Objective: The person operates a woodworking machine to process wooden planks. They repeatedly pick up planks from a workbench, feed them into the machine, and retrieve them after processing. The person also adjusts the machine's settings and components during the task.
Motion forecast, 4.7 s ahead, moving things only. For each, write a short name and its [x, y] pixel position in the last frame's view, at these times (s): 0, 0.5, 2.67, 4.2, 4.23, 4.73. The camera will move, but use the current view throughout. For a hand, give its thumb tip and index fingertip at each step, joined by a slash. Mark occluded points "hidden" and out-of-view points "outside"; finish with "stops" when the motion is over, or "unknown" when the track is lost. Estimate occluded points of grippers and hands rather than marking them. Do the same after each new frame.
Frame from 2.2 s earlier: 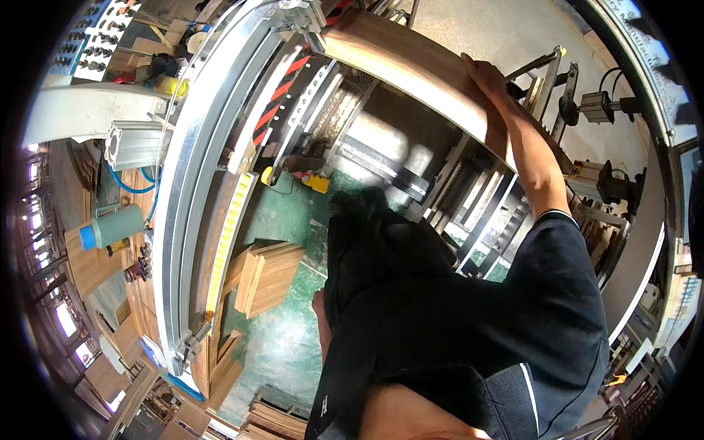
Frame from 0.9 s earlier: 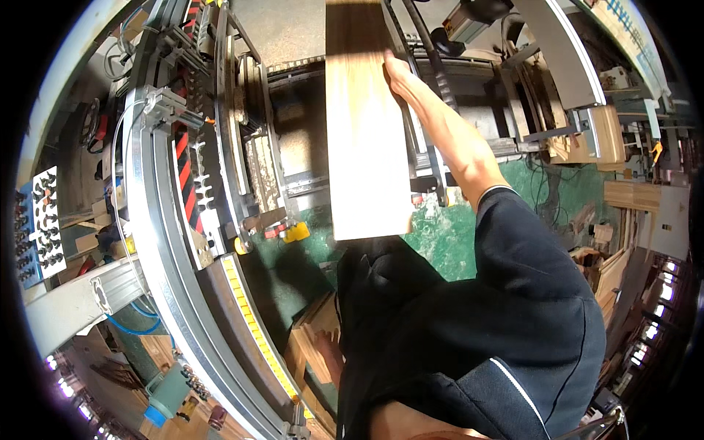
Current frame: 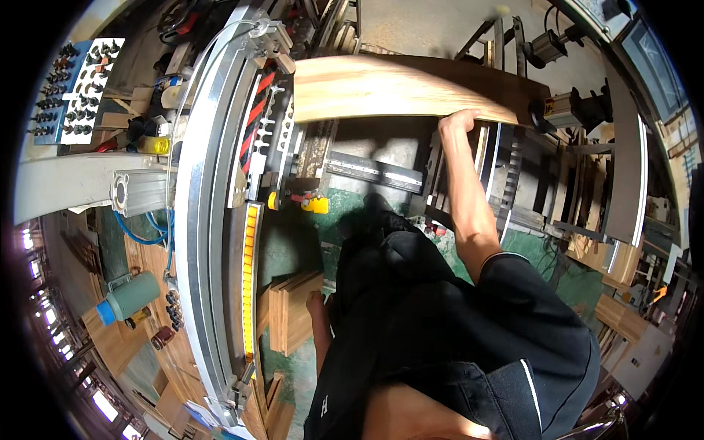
long wooden plank: [424, 88] [421, 57] [377, 144] stops
left hand: [316, 291]/[318, 295] [339, 127]/[332, 133] [331, 303]/[326, 300] [373, 273]/[372, 277] [371, 273]/[368, 277] [360, 273]/[356, 273]
right hand: [477, 110]/[460, 105] [448, 100]/[436, 95] [421, 96]/[411, 99] [427, 72]/[415, 81] [428, 73]/[416, 82] [423, 85]/[426, 83]

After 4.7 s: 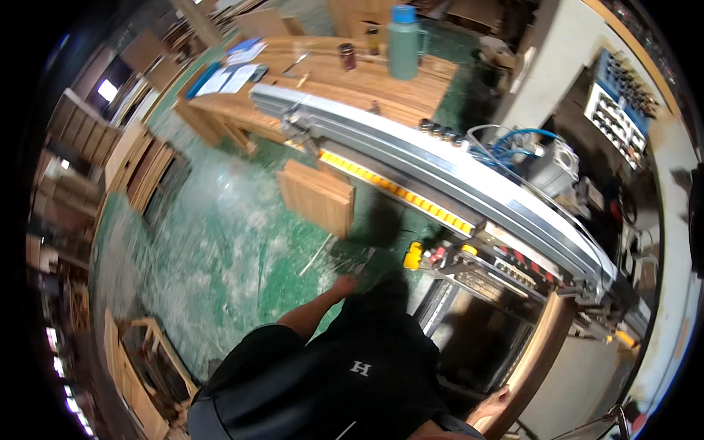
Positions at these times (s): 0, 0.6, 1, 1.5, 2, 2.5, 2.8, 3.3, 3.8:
long wooden plank: [528, 372] [528, 372] [528, 379] [449, 384] [292, 304] [173, 330] [152, 363] [151, 398] [127, 416]
left hand: [357, 288]/[357, 283] [341, 288]/[335, 287] [333, 294]/[332, 291] [296, 322]/[298, 323] [256, 342]/[261, 342] [190, 338]/[195, 331] [161, 369]/[161, 368] [163, 391]/[165, 385] [160, 414]/[159, 411]
right hand: [507, 386]/[506, 388] [495, 410]/[514, 402] [501, 410]/[517, 402] [484, 375]/[494, 368] [356, 336]/[357, 324] [175, 311]/[176, 310] [148, 332]/[153, 328] [146, 373]/[152, 369] [151, 358]/[152, 353]

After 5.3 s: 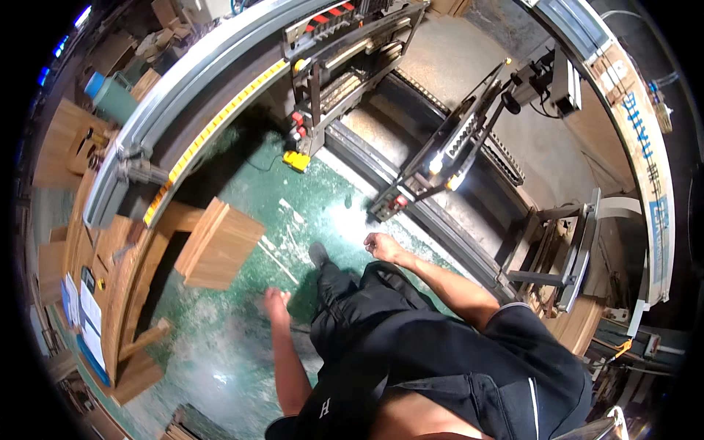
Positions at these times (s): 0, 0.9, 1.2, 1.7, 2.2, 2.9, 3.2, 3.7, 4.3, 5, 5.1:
orange drill bit: hidden hidden hidden [356, 28] [358, 23] [371, 20] [371, 19] [378, 45] outside outside outside
left hand: [278, 290]/[278, 290] [364, 0]/outside [339, 73]/[328, 77] [312, 72]/[307, 70] [310, 70]/[307, 71] [307, 76]/[303, 72] [307, 75]/[305, 74] [307, 87]/[304, 88] [284, 167]/[285, 167] [281, 193]/[277, 199] [283, 192]/[279, 198]
right hand: [370, 247]/[367, 242] [369, 100]/[366, 101] [371, 61]/[370, 62] [351, 40]/[354, 36] [348, 35]/[352, 33] [361, 29]/[367, 28] [361, 28]/[366, 28] [375, 51]/[376, 52] outside outside outside

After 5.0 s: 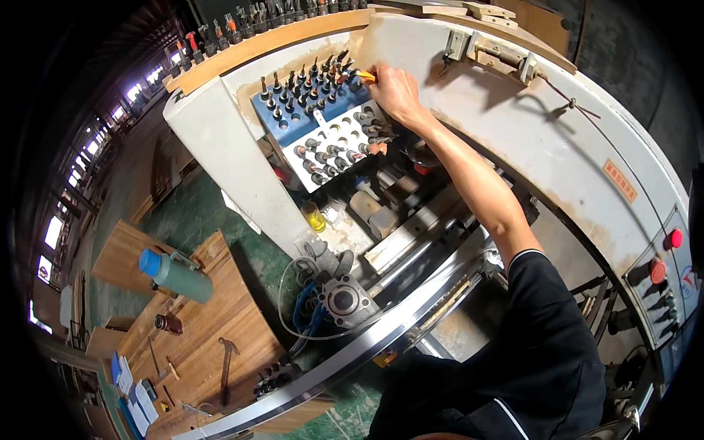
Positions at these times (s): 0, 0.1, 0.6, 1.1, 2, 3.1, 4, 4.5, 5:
orange drill bit: [361, 75] [358, 73] [361, 78] [354, 88] [353, 94] [353, 94] [353, 94] hidden hidden
black drill bit: hidden hidden hidden hidden hidden hidden [352, 166] [412, 409] [477, 373]
silver drill bit: hidden hidden hidden hidden hidden hidden hidden [398, 398] [405, 362]
left hand: [359, 412]/[354, 415] [360, 412]/[355, 415] [361, 412]/[356, 414] [365, 417]/[361, 420] [364, 430]/[361, 432] [364, 429]/[362, 431] [366, 401]/[362, 401] [412, 406]/[415, 397] [416, 389]/[415, 391]
right hand: [370, 81]/[375, 77] [365, 82]/[372, 78] [362, 86]/[370, 83] [356, 89]/[362, 85] [357, 142]/[343, 133] [346, 141]/[347, 130] [353, 156]/[365, 149] [405, 408]/[407, 398] [470, 374]/[471, 377]

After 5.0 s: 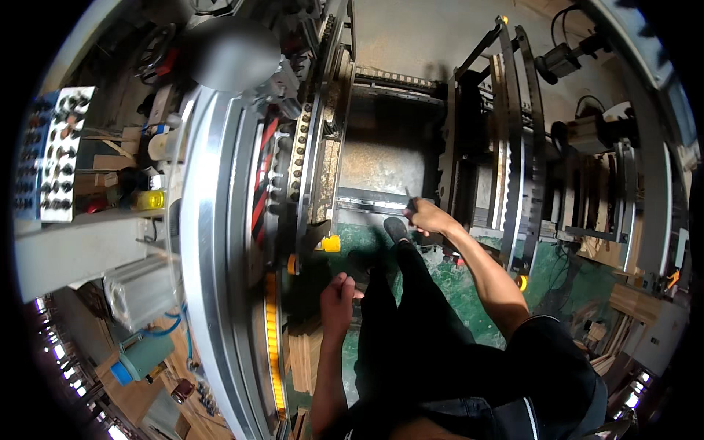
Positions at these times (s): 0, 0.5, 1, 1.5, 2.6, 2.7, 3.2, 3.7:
black drill bit: [409, 210] [330, 89] [306, 79] [307, 79] hidden hidden [309, 80] [309, 80]
silver drill bit: [306, 265] [309, 226] hidden hidden [325, 203] [333, 160] [297, 116] [285, 131]
left hand: [350, 280]/[354, 280] [311, 214]/[317, 220] [284, 233]/[279, 219] [276, 243]/[279, 233] [329, 196]/[333, 201] [315, 202]/[311, 206] [297, 227]/[283, 221] [276, 247]/[268, 233]
right hand: [405, 213]/[410, 214] [327, 100]/[324, 96] [314, 92]/[313, 90] [305, 93]/[307, 88] [343, 202]/[343, 202] [335, 166]/[338, 169] [304, 126]/[301, 120] [303, 135]/[298, 125]

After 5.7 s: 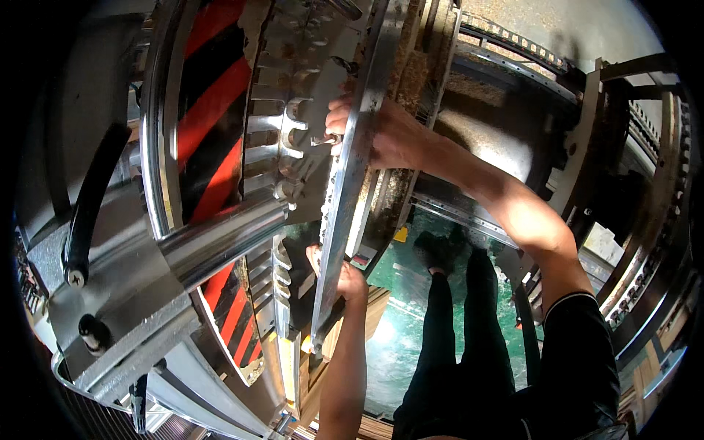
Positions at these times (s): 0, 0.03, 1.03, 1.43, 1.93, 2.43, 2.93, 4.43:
left hand: [335, 258]/[321, 253] [335, 258]/[321, 253] [327, 259]/[316, 252] [325, 259]/[312, 254] [331, 247]/[327, 245] [357, 273]/[359, 273] [314, 237]/[315, 214] [293, 224]/[286, 222]
right hand: [349, 154]/[336, 132] [348, 154]/[334, 132] [335, 159]/[337, 136] [347, 148]/[338, 135] [434, 226]/[441, 211] [419, 260]/[415, 252] [376, 220]/[375, 214] [371, 220]/[369, 217]

